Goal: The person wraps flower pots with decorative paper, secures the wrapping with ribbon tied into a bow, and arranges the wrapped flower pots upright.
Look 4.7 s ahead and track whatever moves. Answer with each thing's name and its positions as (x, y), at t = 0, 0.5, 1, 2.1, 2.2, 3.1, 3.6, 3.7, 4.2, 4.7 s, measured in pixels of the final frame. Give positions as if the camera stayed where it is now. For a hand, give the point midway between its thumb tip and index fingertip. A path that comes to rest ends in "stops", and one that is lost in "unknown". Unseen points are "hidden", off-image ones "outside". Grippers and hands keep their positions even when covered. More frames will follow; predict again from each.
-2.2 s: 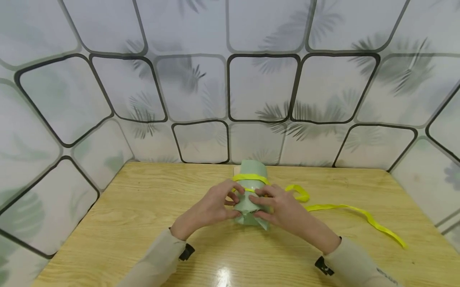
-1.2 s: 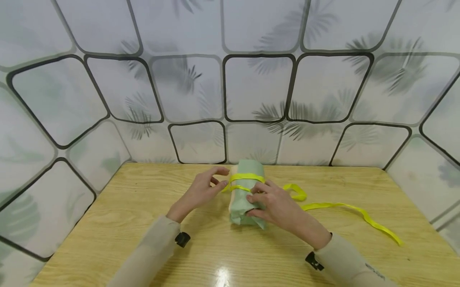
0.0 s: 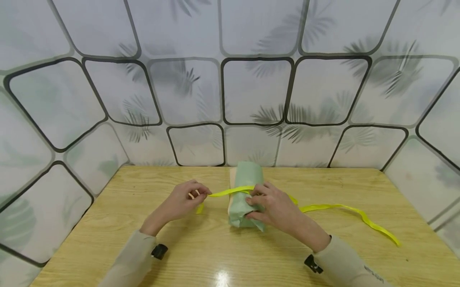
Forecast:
left hand: (209, 195) (197, 193) (187, 192) (175, 184) (181, 184) (235, 188) (223, 190) (221, 191) (215, 193) (214, 199)

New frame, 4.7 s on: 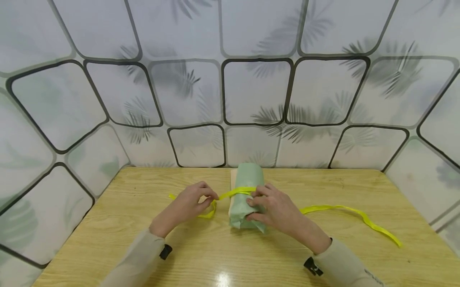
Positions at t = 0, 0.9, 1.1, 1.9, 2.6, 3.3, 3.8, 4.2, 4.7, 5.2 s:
yellow ribbon: (246, 190) (250, 191) (249, 192) (253, 192) (253, 189) (254, 190) (255, 190) (255, 190) stops
left hand: (215, 199) (241, 194) (241, 194) (245, 194) (249, 194) (251, 189) (251, 190) stops
right hand: (247, 212) (247, 212) (249, 205) (262, 194) (257, 184) (258, 190) (259, 189) (263, 190) (260, 190) (258, 193)

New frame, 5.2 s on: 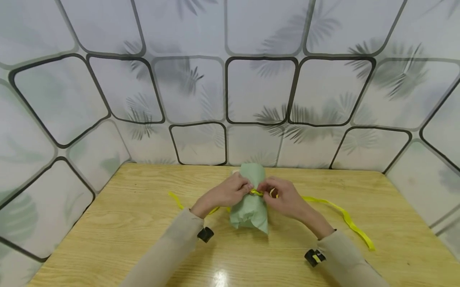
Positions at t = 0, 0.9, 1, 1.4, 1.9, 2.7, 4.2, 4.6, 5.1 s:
left hand: (250, 191) (241, 194) (240, 194) (240, 195) (240, 196) (237, 198) stops
right hand: (260, 192) (265, 203) (265, 204) (269, 205) (269, 202) (275, 205) (282, 194) (282, 204) (280, 213)

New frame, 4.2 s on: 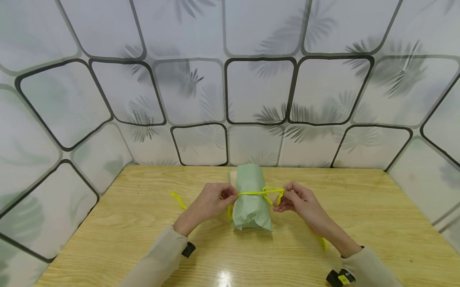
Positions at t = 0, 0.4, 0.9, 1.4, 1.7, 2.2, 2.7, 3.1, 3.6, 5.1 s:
right hand: (282, 193) (282, 203) (281, 212) (293, 211) (299, 210) (308, 200) (318, 191) (320, 190) (319, 185) (307, 204)

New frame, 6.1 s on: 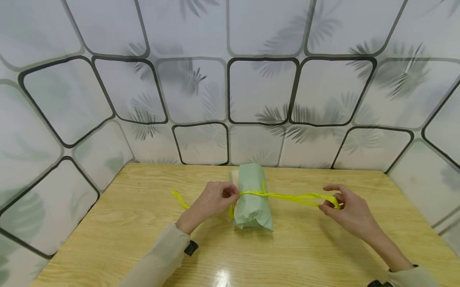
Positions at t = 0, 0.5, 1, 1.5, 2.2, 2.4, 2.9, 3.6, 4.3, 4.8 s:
yellow ribbon: (264, 195) (264, 194) (264, 194) (264, 194) (262, 195) (261, 194) (252, 193) (251, 193) (251, 193) (257, 194)
left hand: (239, 196) (239, 196) (239, 196) (239, 196) (239, 196) (239, 196) (237, 196) (236, 194) (238, 183) (243, 184)
right hand: (320, 199) (332, 200) (350, 193) (360, 186) (287, 201) (269, 198) (264, 197) (262, 197) (262, 198) (281, 193)

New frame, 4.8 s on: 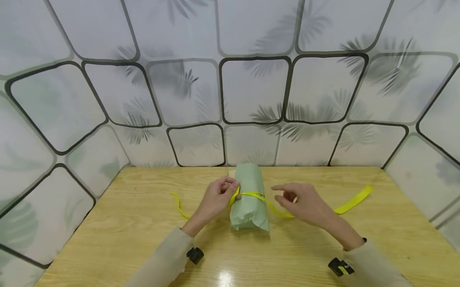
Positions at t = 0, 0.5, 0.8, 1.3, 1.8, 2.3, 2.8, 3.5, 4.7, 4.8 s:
yellow ribbon: (254, 195) (255, 195) (257, 195) (256, 194) (255, 195) (249, 193) (238, 193) (237, 191) (238, 196) (237, 196)
left hand: (239, 184) (239, 186) (239, 188) (241, 192) (238, 191) (237, 191) (236, 187) (231, 194) (234, 189) (234, 190)

